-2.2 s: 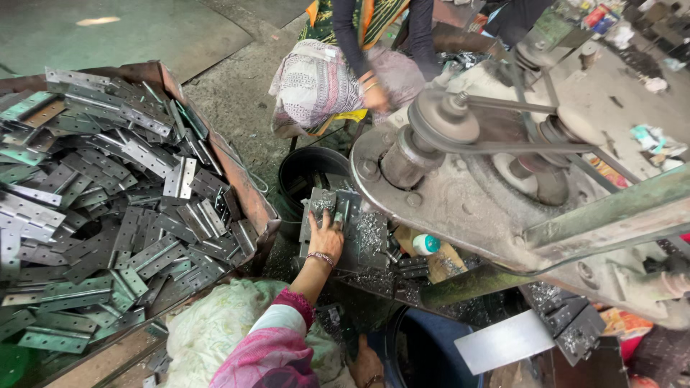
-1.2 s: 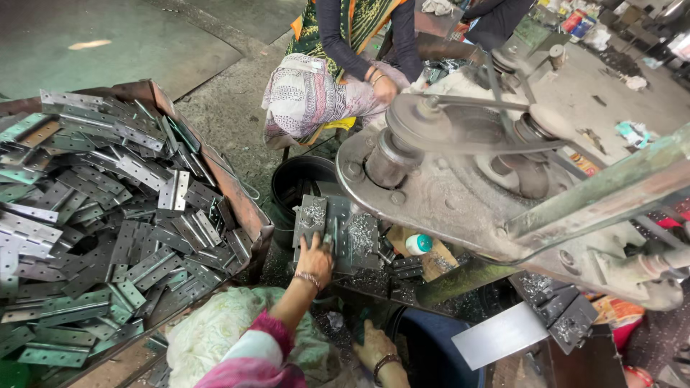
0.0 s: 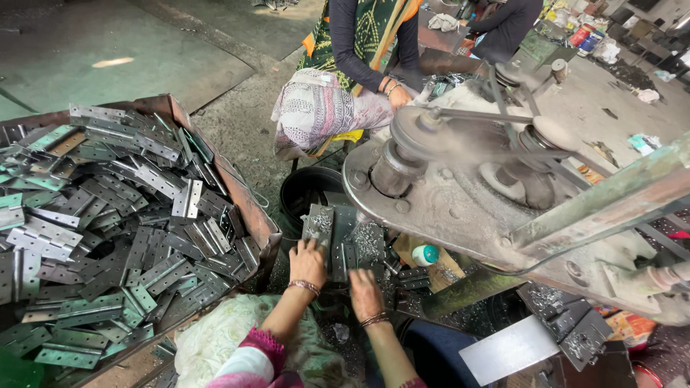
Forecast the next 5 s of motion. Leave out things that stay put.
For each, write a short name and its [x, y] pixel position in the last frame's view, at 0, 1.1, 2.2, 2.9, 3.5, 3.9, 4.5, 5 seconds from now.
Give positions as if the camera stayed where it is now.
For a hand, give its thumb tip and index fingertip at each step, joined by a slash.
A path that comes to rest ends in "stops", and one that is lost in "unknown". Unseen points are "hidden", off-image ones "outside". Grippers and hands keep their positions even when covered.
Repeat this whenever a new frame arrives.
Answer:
steel hinge: [344, 261] [343, 242] [345, 220] stops
steel hinge: hidden hidden hidden hidden [180, 270] [174, 273] [309, 245] [340, 252]
dark green lever handle: hidden [370, 344] [370, 348] [384, 329] [390, 335] [386, 337] [368, 337] [363, 340]
left hand: [319, 263]/[321, 248] [339, 272]/[336, 266] [343, 243]/[340, 237] [280, 250]/[280, 238] [187, 282]/[188, 263] [187, 280]/[181, 264] [310, 261]/[307, 247] [338, 281]/[347, 263]
right hand: [357, 281]/[349, 265] [361, 362]/[377, 337] [361, 372]/[378, 344] [379, 345]/[390, 320] [381, 347]/[389, 317] [382, 353]/[394, 330] [362, 354]/[376, 338] [357, 354]/[373, 334]

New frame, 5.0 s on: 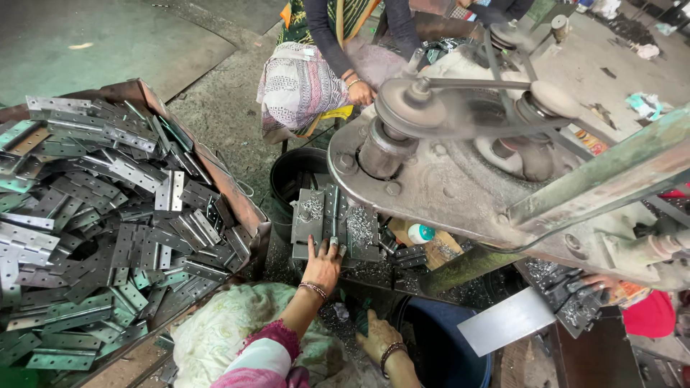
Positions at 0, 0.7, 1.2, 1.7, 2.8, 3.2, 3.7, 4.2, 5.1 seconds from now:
steel hinge: [334, 235] [334, 220] [336, 219] [336, 220] [337, 202] [336, 208] [336, 253] [368, 247] [336, 232]
dark green lever handle: [362, 320] [366, 323] [364, 328] [359, 340] [362, 337] [368, 326] [364, 318] [362, 325] [359, 336]
left hand: [335, 264]/[342, 245] [333, 252]/[337, 234] [332, 250]/[329, 243] [331, 248]/[333, 233] [338, 224]/[337, 219] [336, 230]/[335, 218] [331, 281]/[330, 268] [338, 252]/[342, 243] [340, 257]/[335, 247]
right hand: [357, 335]/[372, 314] [358, 342]/[373, 318] [360, 344]/[373, 319] [348, 350]/[370, 320] [349, 348]/[371, 319] [364, 343]/[377, 319] [361, 335]/[374, 317] [380, 256]/[384, 247] [350, 342]/[369, 312]

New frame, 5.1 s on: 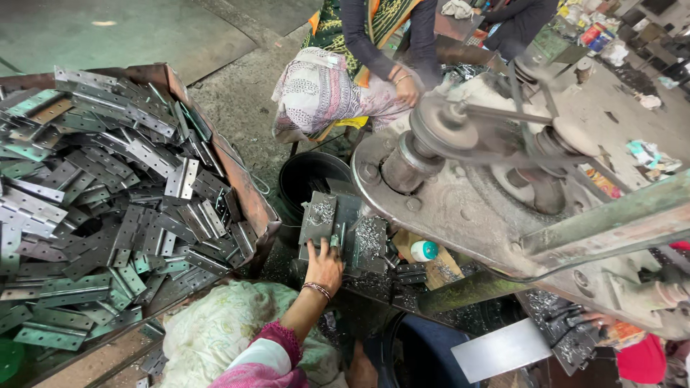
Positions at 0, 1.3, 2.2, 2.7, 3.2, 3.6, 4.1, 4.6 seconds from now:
steel hinge: [342, 239] [346, 217] [346, 211] stops
steel hinge: hidden hidden hidden [219, 251] [226, 238] [318, 233] [338, 254] [340, 240]
dark green lever handle: [349, 347] [350, 349] [371, 330] [379, 333] [366, 332] [356, 328] stops
left hand: [340, 265]/[336, 255] [336, 242]/[336, 230] [304, 243]/[305, 229] [219, 271]/[230, 247] [219, 247]/[230, 230] [322, 240]/[322, 226] [336, 281]/[335, 265] [338, 261]/[333, 255]
right hand: [339, 352]/[361, 324] [342, 363]/[362, 331] [365, 346]/[380, 319] [373, 347]/[385, 323] [360, 347]/[375, 330] [351, 344]/[365, 325] [349, 348]/[364, 330] [355, 348]/[370, 330]

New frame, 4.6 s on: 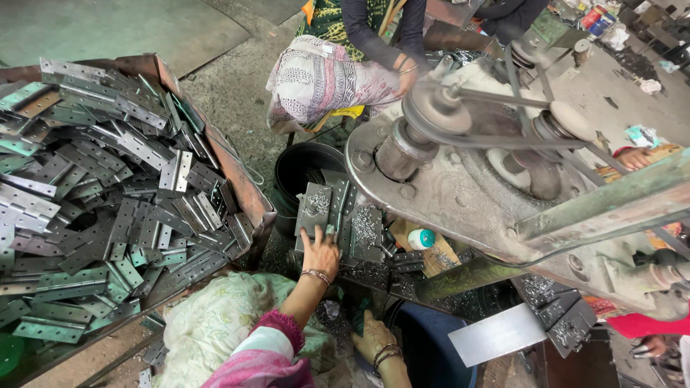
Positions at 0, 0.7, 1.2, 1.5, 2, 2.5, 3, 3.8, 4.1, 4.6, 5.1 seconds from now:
steel hinge: [337, 230] [341, 220] [344, 208] [343, 207] [343, 203] [340, 211] [337, 247] [340, 239] [340, 241] [340, 230] [341, 225]
dark green lever handle: [358, 320] [360, 325] [361, 328] [349, 336] [350, 337] [356, 326] [354, 318] hidden hidden [354, 332] [351, 336]
left hand: [335, 251]/[331, 245] [335, 247]/[332, 240] [334, 241]/[333, 233] [336, 233]/[336, 223] [337, 221]/[335, 215] [335, 230]/[335, 215] [326, 274]/[327, 260] [320, 248]/[329, 230] [334, 264]/[334, 249] [336, 255]/[334, 247] [336, 254]/[334, 242]
right hand: [354, 335]/[368, 318] [354, 345]/[370, 320] [354, 347]/[370, 322] [343, 351]/[363, 323] [342, 345]/[363, 319] [351, 344]/[367, 319] [350, 334]/[364, 316] [343, 270]/[342, 250] [346, 308]/[353, 286] [348, 349]/[367, 321] [340, 351]/[364, 330]

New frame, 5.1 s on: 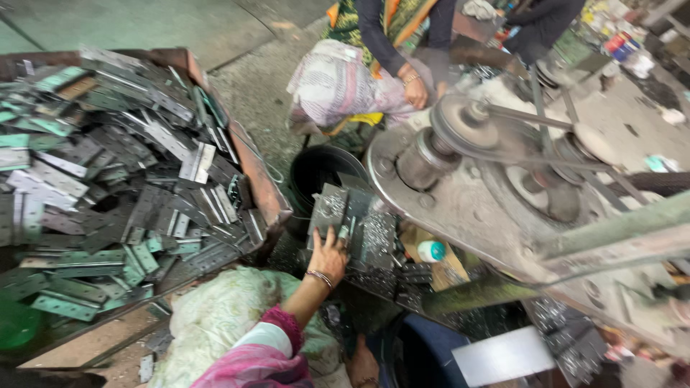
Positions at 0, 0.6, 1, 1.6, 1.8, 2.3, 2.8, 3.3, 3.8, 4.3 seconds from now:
steel hinge: [350, 230] [351, 223] [352, 225] [353, 212] [354, 214] [356, 206] stops
dark green lever handle: [351, 342] [354, 340] [361, 332] [360, 336] [350, 343] [355, 341] [362, 336] [363, 334] [385, 314] [385, 319]
left hand: [344, 258]/[343, 246] [343, 250]/[343, 239] [344, 251]/[343, 241] [346, 237]/[344, 228] [342, 243]/[340, 233] [349, 237]/[348, 227] [349, 240]/[348, 230] [350, 233]/[353, 215] [191, 263]/[188, 254] [174, 247]/[175, 235]
right hand: [339, 356]/[365, 337] [344, 352]/[364, 332] [357, 351]/[374, 329] [354, 352]/[372, 330] [345, 361]/[361, 338] [348, 352]/[368, 332] [354, 349]/[372, 329] [356, 347]/[375, 320] [374, 328]/[390, 300] [378, 332]/[393, 309]

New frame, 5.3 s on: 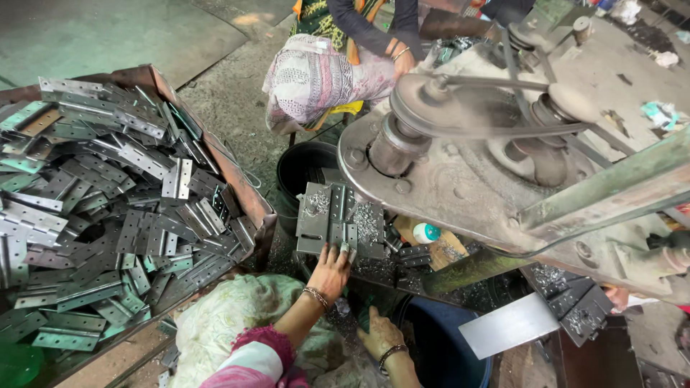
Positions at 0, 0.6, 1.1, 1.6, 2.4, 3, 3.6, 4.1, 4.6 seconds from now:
steel hinge: [343, 239] [343, 230] [343, 221] [342, 215] [345, 202] [344, 201] [339, 245] [374, 252] [344, 247]
dark green lever handle: [364, 317] [367, 319] [364, 329] [359, 335] [370, 327] [365, 329] [364, 318] hidden hidden
left hand: [343, 274]/[351, 252] [349, 260]/[345, 248] [344, 255]/[343, 237] [340, 247]/[337, 238] [341, 229]/[340, 222] [339, 229]/[337, 220] [332, 274]/[329, 264] [343, 252]/[344, 241] [338, 266]/[335, 252]
right hand: [359, 331]/[374, 313] [363, 337]/[375, 317] [355, 342]/[374, 310] [349, 348]/[370, 320] [360, 342]/[378, 313] [359, 345]/[375, 318] [360, 333]/[375, 310] [383, 260]/[389, 252] [350, 282]/[350, 262]

